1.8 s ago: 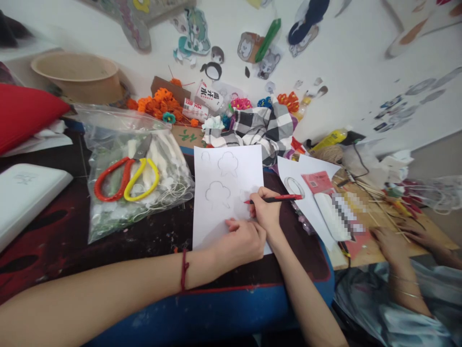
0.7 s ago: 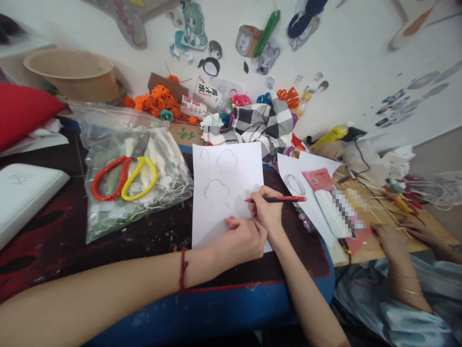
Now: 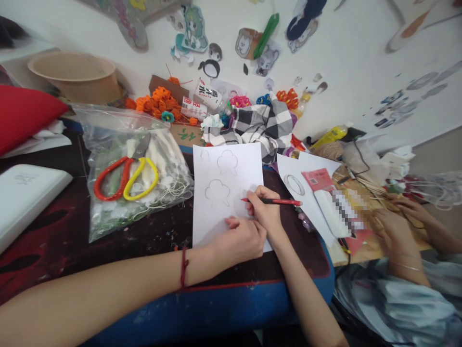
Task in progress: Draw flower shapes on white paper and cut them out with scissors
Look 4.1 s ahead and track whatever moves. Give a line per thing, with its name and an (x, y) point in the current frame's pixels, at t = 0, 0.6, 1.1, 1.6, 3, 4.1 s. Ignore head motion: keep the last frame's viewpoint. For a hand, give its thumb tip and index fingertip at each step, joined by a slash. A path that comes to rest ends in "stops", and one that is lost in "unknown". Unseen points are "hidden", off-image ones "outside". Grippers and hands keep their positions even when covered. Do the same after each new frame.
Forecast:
red and black pen: (273, 201) (275, 201) (275, 202) (280, 202) (285, 201) (286, 194)
right hand: (248, 193)/(254, 204) (249, 194)/(255, 205) (250, 194)/(256, 206) (255, 194)/(261, 205) (261, 195)/(266, 204) (265, 189)/(270, 197)

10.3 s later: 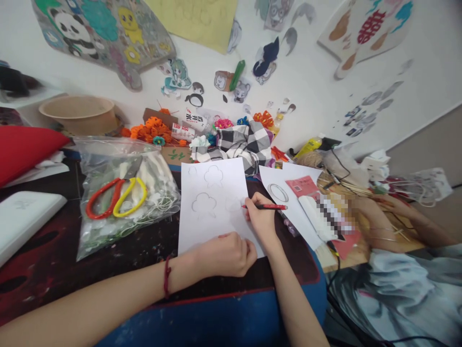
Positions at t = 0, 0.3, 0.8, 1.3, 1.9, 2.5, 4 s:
red and black pen: (265, 206) (260, 212) (258, 213) (259, 212) (268, 208) (265, 209) (271, 210)
right hand: (248, 199)/(253, 209) (240, 201)/(248, 211) (243, 201)/(244, 207) (250, 199)/(248, 196) (246, 200)/(250, 211) (242, 202)/(247, 213) (244, 199)/(249, 206)

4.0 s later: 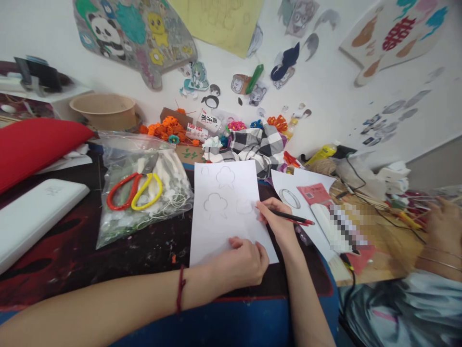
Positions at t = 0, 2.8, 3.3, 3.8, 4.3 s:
left hand: (252, 256)/(258, 245) (273, 346)/(282, 307) unknown
right hand: (257, 202)/(261, 209) (254, 205)/(255, 216) stops

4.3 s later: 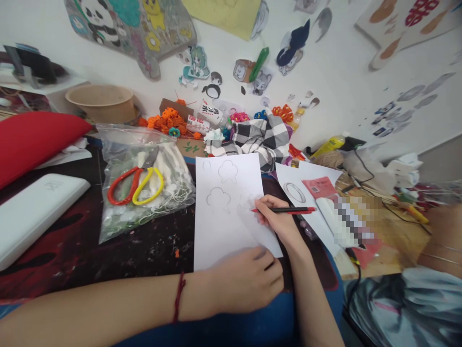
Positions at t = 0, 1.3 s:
red and black pen: (284, 210) (265, 219)
right hand: (255, 200)/(258, 210) (242, 212)/(244, 207)

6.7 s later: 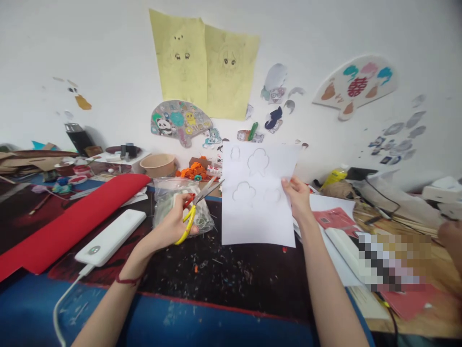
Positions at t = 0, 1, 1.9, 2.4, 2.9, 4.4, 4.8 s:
white paper with flower drawings: (258, 193) (255, 194) (253, 209) (256, 207) (257, 205) stops
red and yellow handled scissors: (193, 205) (204, 218) (199, 215) (200, 222) stops
left hand: (198, 222)/(191, 199) (206, 228)/(199, 214) (204, 224)/(196, 213) (204, 233)/(198, 218) (205, 236)/(199, 218) (204, 234)/(193, 224) (204, 234)/(193, 224)
right hand: (281, 181)/(281, 176) (278, 181)/(277, 176) (271, 189)/(268, 188) (276, 187)/(274, 187) stops

